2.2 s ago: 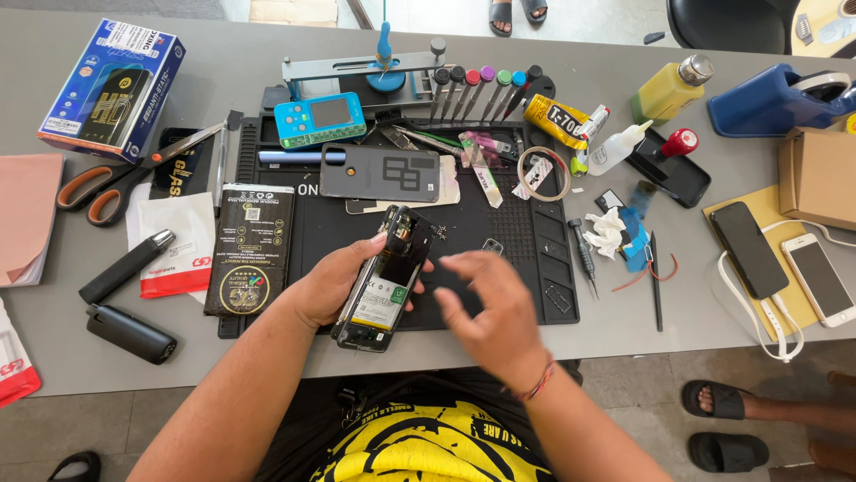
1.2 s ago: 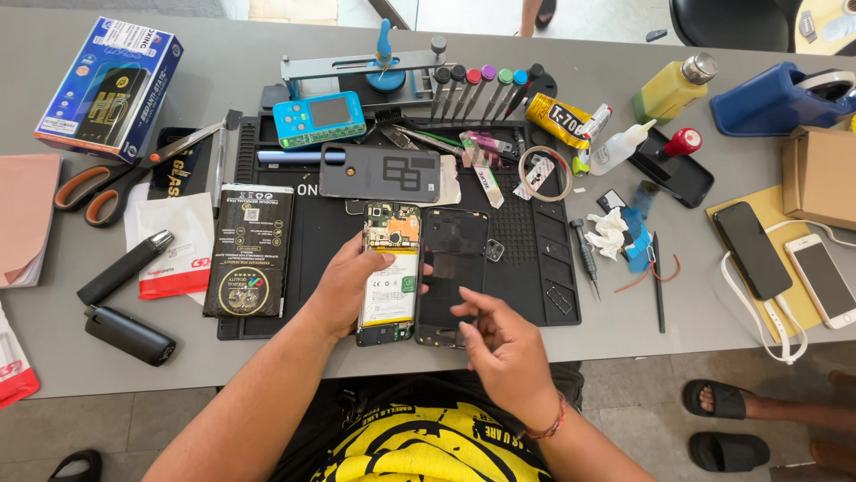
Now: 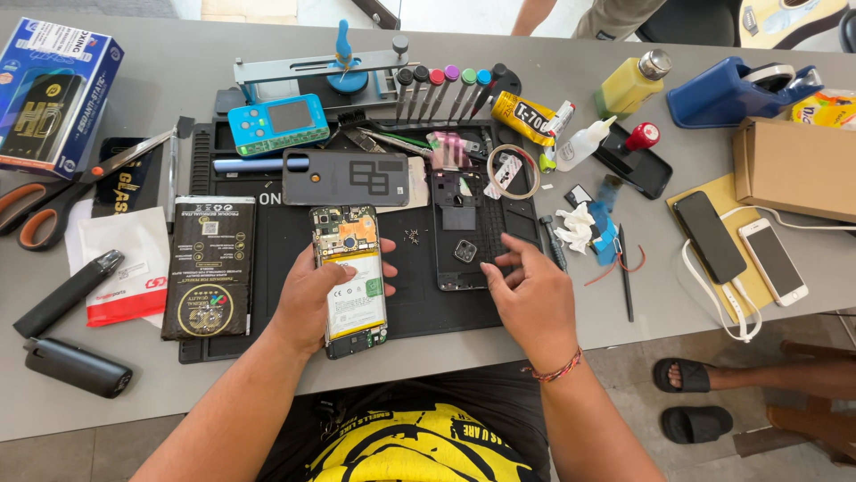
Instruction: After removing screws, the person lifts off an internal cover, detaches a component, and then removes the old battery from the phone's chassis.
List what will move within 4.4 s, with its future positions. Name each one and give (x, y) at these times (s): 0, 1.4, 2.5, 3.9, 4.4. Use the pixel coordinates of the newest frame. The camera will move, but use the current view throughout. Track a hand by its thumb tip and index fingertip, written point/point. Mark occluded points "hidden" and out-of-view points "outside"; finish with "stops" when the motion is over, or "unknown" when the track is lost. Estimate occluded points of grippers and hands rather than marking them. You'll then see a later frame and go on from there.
opened phone chassis with battery: (349, 278) (383, 250) stops
black smartphone: (709, 236) (713, 226) (757, 194) (699, 181) (688, 201)
left hand: (354, 277)/(373, 237) (369, 253)/(364, 219) (365, 255)/(359, 217) (370, 250)/(360, 217) (369, 251)/(359, 239)
right hand: (487, 264)/(503, 238) (692, 245)/(727, 221) (719, 214)/(796, 186) (681, 195)/(711, 187) (435, 285)/(430, 261)

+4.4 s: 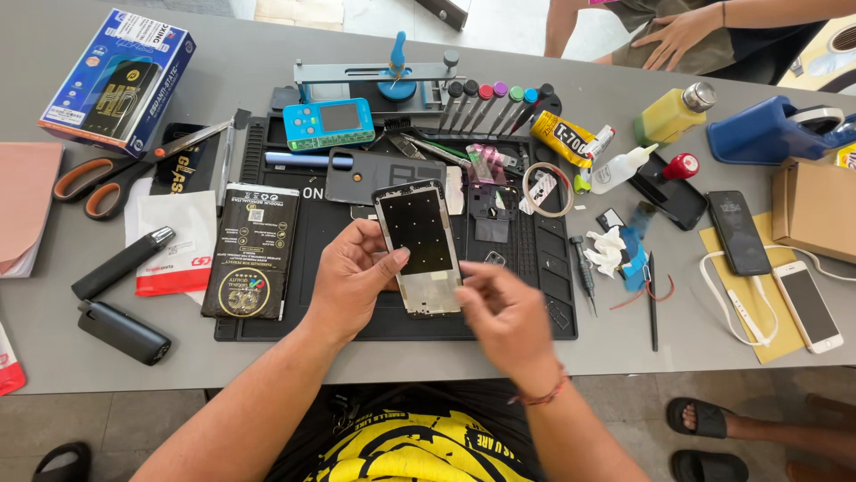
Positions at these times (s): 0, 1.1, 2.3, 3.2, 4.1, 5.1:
opened phone chassis with battery: (419, 249) (406, 271) (420, 260) (424, 263) (409, 252) (410, 264)
left hand: (404, 252)/(395, 239) (415, 280)/(436, 255) (418, 276)/(421, 246) (416, 279)/(421, 248) (412, 262)/(413, 234) (414, 272)/(414, 247)
right hand: (464, 291)/(462, 268) (433, 310)/(453, 293) (453, 253)/(459, 245) (446, 247)/(453, 246) (431, 273)/(428, 253) (441, 269)/(433, 275)

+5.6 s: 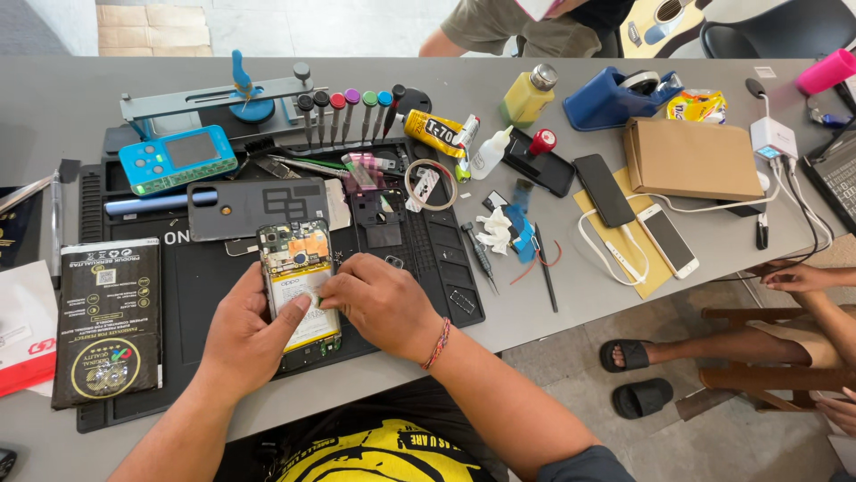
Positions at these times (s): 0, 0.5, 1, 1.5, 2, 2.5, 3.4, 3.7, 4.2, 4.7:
opened phone chassis with battery: (300, 292) (300, 293) (289, 272) (281, 269) (279, 278) (279, 273) (275, 279) stops
left hand: (307, 299)/(302, 272) (303, 294)/(302, 269) (297, 289)/(286, 258) (293, 283)/(283, 262) (283, 285)/(275, 263) (286, 283)/(277, 259) (282, 283)/(273, 263) stops
right hand: (321, 295)/(325, 288) (309, 312)/(319, 295) (318, 287)/(330, 288) (315, 281)/(325, 286) (297, 68)/outside (278, 189)/(255, 108) (330, 199)/(350, 219) (361, 229)/(384, 251) (373, 222)/(382, 252) (369, 224)/(380, 251)

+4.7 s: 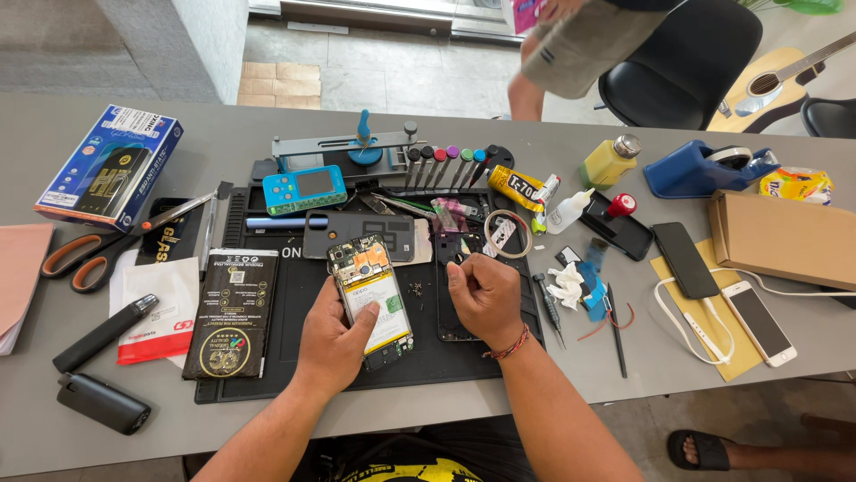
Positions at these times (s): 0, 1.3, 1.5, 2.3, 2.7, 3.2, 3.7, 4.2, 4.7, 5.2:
right hand: (456, 261)/(461, 287) (447, 274)/(461, 294) (444, 277)/(460, 295) (459, 270)/(457, 287) (502, 238)/(471, 211) unknown

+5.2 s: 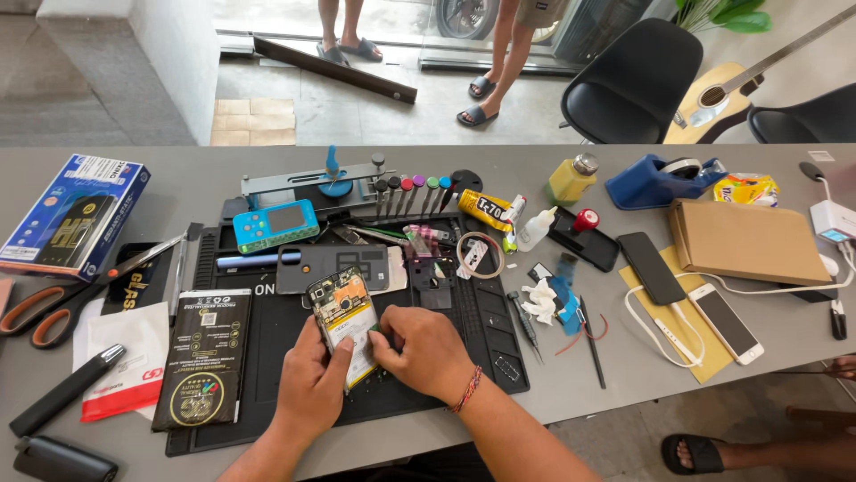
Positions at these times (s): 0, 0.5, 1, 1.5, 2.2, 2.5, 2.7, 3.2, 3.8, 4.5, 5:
opened phone chassis with battery: (348, 328) (345, 330) (348, 319) (346, 317) (347, 321) (349, 325) (345, 325) (336, 345) (328, 348) (329, 353) (334, 353)
left hand: (348, 339)/(345, 331) (344, 335)/(343, 317) (347, 333)/(346, 315) (343, 329)/(345, 309) (345, 332)/(347, 306) (345, 336)/(345, 313) (355, 338)/(353, 309) (337, 336)/(365, 320) (320, 339)/(354, 305) (330, 359)/(355, 310) (316, 350)/(360, 309)
right hand: (375, 338)/(390, 338) (385, 332)/(375, 323) (379, 329)/(376, 319) (374, 325)/(387, 319) (372, 332)/(374, 317) (376, 328)/(388, 324) (368, 336)/(378, 343) (361, 345)/(374, 356) (373, 328)/(375, 350) (366, 346)/(372, 353) (343, 381)/(374, 352)

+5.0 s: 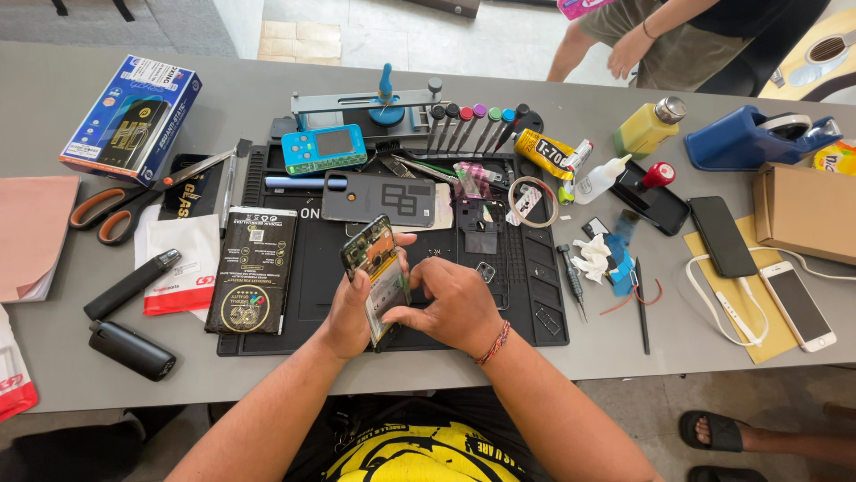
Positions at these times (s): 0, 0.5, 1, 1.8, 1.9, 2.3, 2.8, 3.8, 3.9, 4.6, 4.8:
opened phone chassis with battery: (380, 281) (381, 285) (383, 287) (378, 287) (379, 287) (390, 293) (417, 312) (395, 310) (396, 309) (386, 292) (389, 294)
crumpled white tissue: (591, 257) (591, 257) (591, 257) (591, 257) (595, 265) (617, 249) (467, 283) (460, 293) (460, 286) (452, 304) (453, 287)
left hand: (363, 275)/(408, 241) (367, 266)/(419, 247) (376, 269)/(424, 253) (349, 269)/(414, 245) (350, 266)/(416, 244) (373, 277)/(427, 268) (408, 310)/(460, 286) (378, 305)/(433, 286) (378, 299)/(433, 282) (372, 288)/(421, 270) (370, 292)/(424, 265)
right hand: (385, 311)/(416, 287) (397, 288)/(416, 304) (402, 292)/(414, 312) (506, 258)/(508, 268) (573, 255)/(577, 254) (615, 257)/(619, 261) (491, 282)/(476, 269) (461, 297)/(462, 281) (465, 287)/(471, 284) (462, 305)/(462, 310) (459, 303)/(442, 291)

